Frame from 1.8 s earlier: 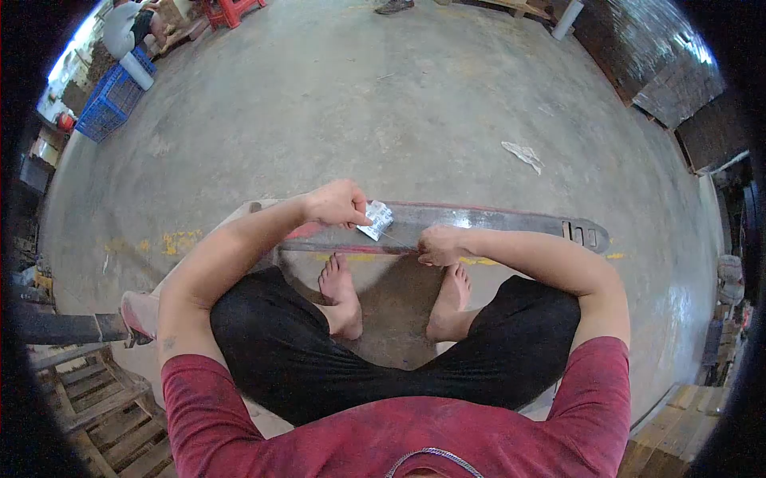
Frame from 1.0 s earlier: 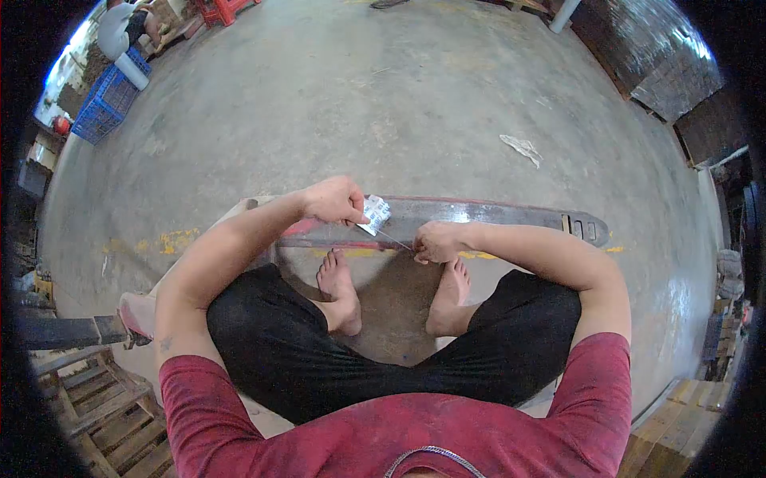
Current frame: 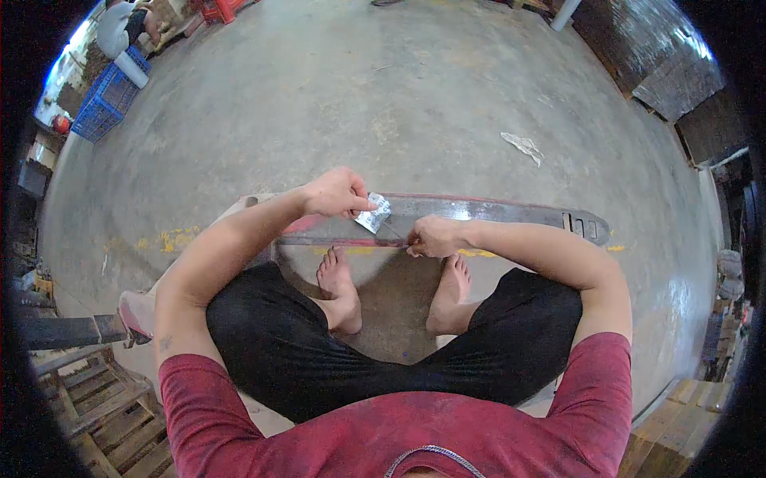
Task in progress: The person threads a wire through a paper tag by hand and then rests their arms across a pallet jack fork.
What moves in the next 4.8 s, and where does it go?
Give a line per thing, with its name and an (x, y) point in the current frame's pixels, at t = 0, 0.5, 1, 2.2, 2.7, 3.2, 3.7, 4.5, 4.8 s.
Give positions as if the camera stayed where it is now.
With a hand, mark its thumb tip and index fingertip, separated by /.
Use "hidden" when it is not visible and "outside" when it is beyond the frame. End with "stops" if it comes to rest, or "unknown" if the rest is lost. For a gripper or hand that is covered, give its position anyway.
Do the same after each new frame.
thin metal wire: (388, 225) (389, 223) (389, 222) (389, 215) (387, 212) stops
left hand: (374, 208)/(358, 211) (375, 204)/(363, 206) (376, 204)/(366, 207) (380, 190)/(377, 194) (378, 180)/(371, 190) (381, 188)/(375, 189) (383, 185)/(379, 187) (380, 178)/(379, 180) (381, 177)/(380, 179)
right hand: (411, 252)/(418, 250) (411, 253)/(418, 251) (412, 252)/(419, 251) (404, 248)/(412, 249) stops

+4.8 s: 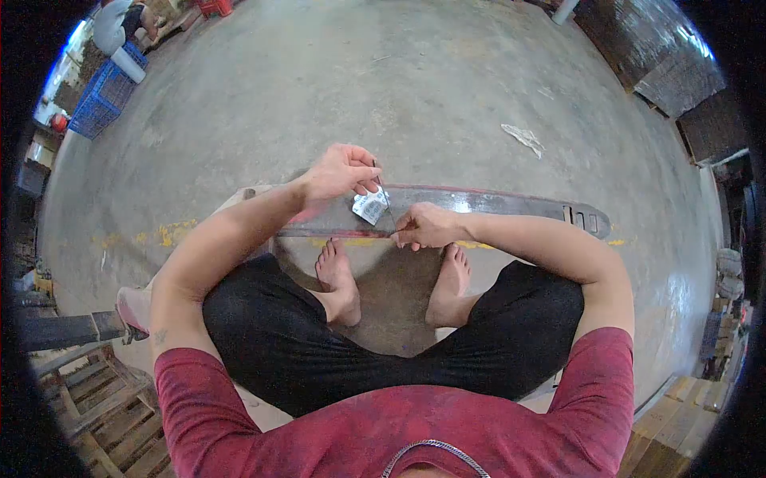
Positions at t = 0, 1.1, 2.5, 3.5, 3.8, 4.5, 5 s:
thin metal wire: (387, 201) (378, 202) (364, 205) (379, 196) (368, 198) (360, 206) (358, 208)
left hand: (378, 170)/(377, 172) (364, 171)/(363, 162) (374, 167)/(382, 145) (379, 159)/(383, 142) (374, 158)/(378, 144) (371, 165)/(373, 160) (367, 167)/(372, 162)
right hand: (396, 240)/(409, 244) (384, 239)/(399, 252) (364, 197)/(369, 215) (372, 195)/(380, 209) (378, 231)/(388, 237) (397, 248)/(404, 247) (397, 249)/(406, 247)

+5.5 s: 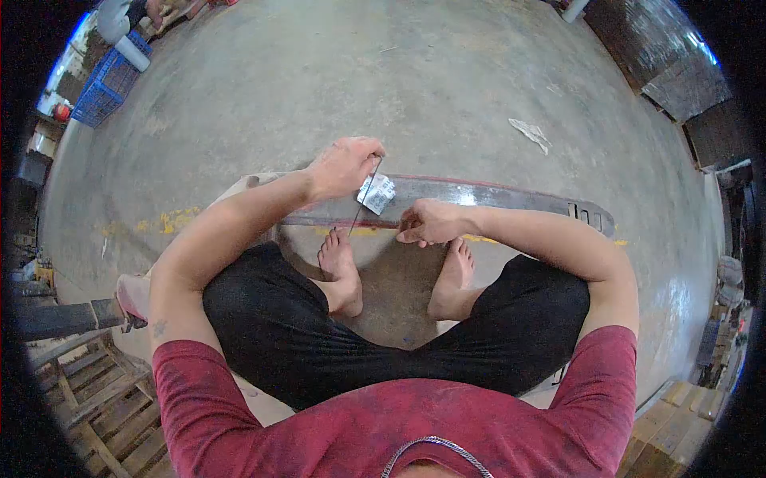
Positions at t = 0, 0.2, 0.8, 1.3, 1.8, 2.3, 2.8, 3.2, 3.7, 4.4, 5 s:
thin metal wire: (364, 200) (371, 201) (390, 194) (381, 202) (383, 202) (387, 197) (404, 217) (402, 223) stops
left hand: (374, 159)/(379, 156) (378, 161)/(383, 157) (395, 162)/(395, 159) (393, 159)/(398, 151) (395, 165)/(402, 150) (394, 169)/(404, 155) (381, 155)/(384, 154) (387, 162)/(390, 163) (387, 171)/(388, 168) (386, 167)/(387, 166) (397, 186)/(392, 185)
right hand: (401, 239)/(409, 238) (391, 214)/(399, 219) (388, 181)/(391, 197) (390, 174)/(388, 189) (391, 175)/(389, 187) (397, 170)/(392, 182) (400, 196)/(405, 207) (400, 208)/(402, 219) (400, 214)/(402, 222) (398, 217)/(401, 225) (395, 209)/(398, 223)

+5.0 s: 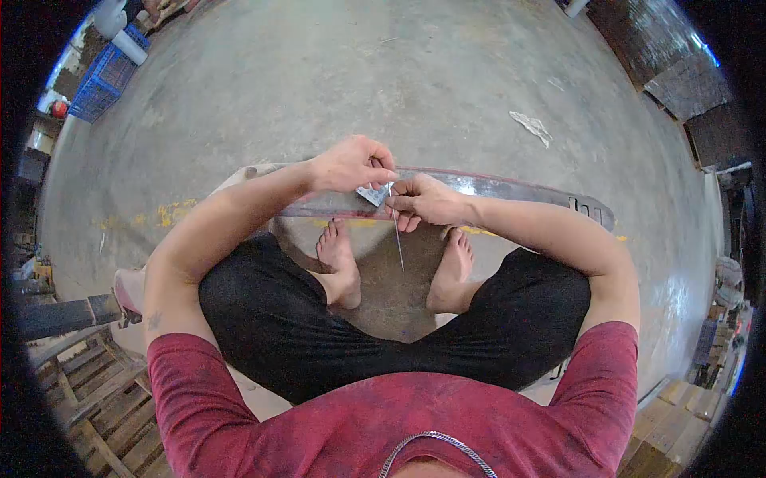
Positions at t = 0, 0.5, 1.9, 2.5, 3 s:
thin metal wire: (395, 220) (393, 194) (374, 190) (380, 197) (377, 184)
left hand: (393, 178)/(388, 177) (386, 162)/(380, 166) (371, 173)/(365, 176) (376, 181)/(368, 183) (374, 165)/(367, 166)
right hand: (390, 201)/(393, 216) (405, 154)/(409, 165) (715, 343)/(629, 407) (683, 386)/(601, 434) (577, 431)/(494, 460)

